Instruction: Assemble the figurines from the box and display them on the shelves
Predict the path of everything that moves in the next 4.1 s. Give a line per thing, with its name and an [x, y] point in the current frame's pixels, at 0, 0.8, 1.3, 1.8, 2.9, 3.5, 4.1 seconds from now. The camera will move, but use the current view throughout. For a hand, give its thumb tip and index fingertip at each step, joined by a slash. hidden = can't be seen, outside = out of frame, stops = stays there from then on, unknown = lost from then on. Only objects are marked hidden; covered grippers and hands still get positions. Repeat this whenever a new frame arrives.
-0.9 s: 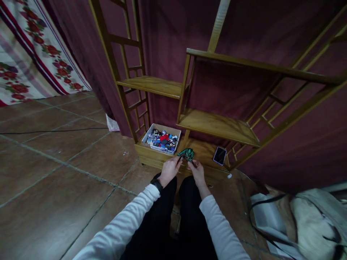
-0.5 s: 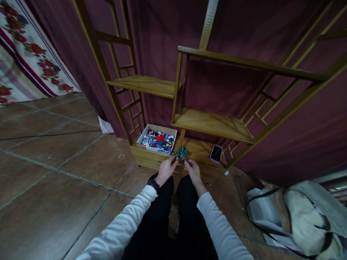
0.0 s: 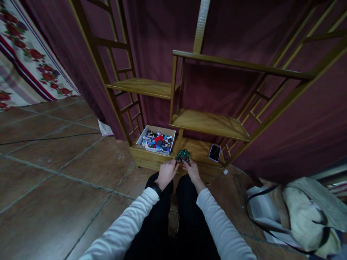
green caped figurine: [183, 157] [193, 163] [186, 152] [183, 141] [200, 116] [218, 122] [239, 106]
left hand: [178, 165]/[177, 163] [181, 170]/[188, 163] [179, 159]/[181, 155] [183, 151]/[183, 146] [194, 129]/[191, 125] [203, 132]/[206, 127] [219, 118]/[220, 116]
right hand: [184, 162]/[185, 161] [190, 165]/[190, 162] [193, 163]/[194, 158] [191, 163]/[190, 151] [211, 132]/[210, 126] [214, 134]/[215, 131] [241, 118]/[239, 115]

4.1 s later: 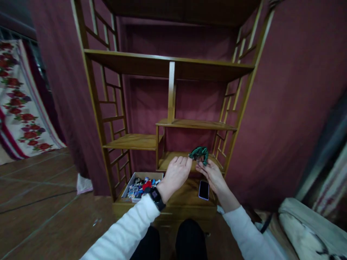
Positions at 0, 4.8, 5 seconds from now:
green caped figurine: [200, 155] [216, 116] [216, 116]
left hand: [189, 165]/[190, 163] [139, 199]/[139, 200] [133, 196]/[134, 197]

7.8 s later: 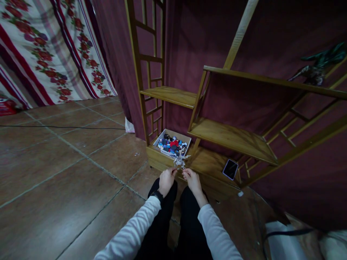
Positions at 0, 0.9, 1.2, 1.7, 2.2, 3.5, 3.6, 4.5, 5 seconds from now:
left hand: [175, 171]/[176, 169] [174, 170]/[174, 169] [175, 166]/[173, 165] [175, 164]/[177, 166] [180, 166]/[179, 168] [174, 172]/[175, 170] [171, 169]/[172, 168] [180, 170]/[179, 170] [180, 169]/[178, 166]
right hand: [185, 174]/[182, 174] [183, 170]/[180, 170] [181, 171]/[179, 169] [182, 170]/[180, 168] [181, 171]/[178, 169] [187, 166]/[184, 165] stops

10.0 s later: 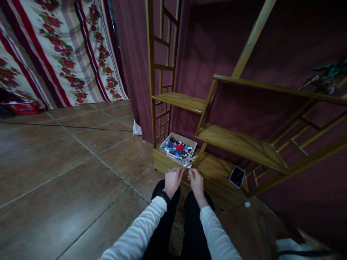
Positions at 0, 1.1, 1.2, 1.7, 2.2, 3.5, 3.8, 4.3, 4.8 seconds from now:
small silver-white figurine: [187, 163] [193, 167] [187, 167] [187, 163] [181, 165] [185, 163] [187, 164] [193, 165] [195, 168]

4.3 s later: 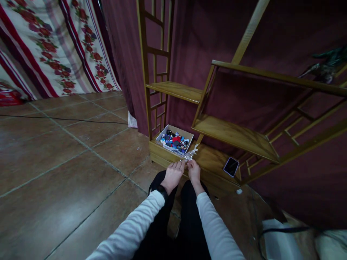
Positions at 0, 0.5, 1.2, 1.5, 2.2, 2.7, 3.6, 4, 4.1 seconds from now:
small silver-white figurine: [189, 156] [192, 159] [183, 155] [181, 156] [183, 157] [178, 155] [178, 158] stops
left hand: [181, 168]/[185, 161] [182, 171]/[189, 164] [178, 161]/[178, 159] [177, 160]/[177, 159] [183, 163]/[183, 164] [177, 163]/[177, 163] [177, 167]/[177, 167] [175, 165]/[175, 164] [175, 164]/[175, 163]
right hand: [188, 163]/[186, 163] [191, 164]/[189, 162] [186, 165]/[184, 163] [181, 168]/[179, 164] [185, 165]/[182, 164] [184, 166]/[183, 162] [180, 165]/[178, 164] stops

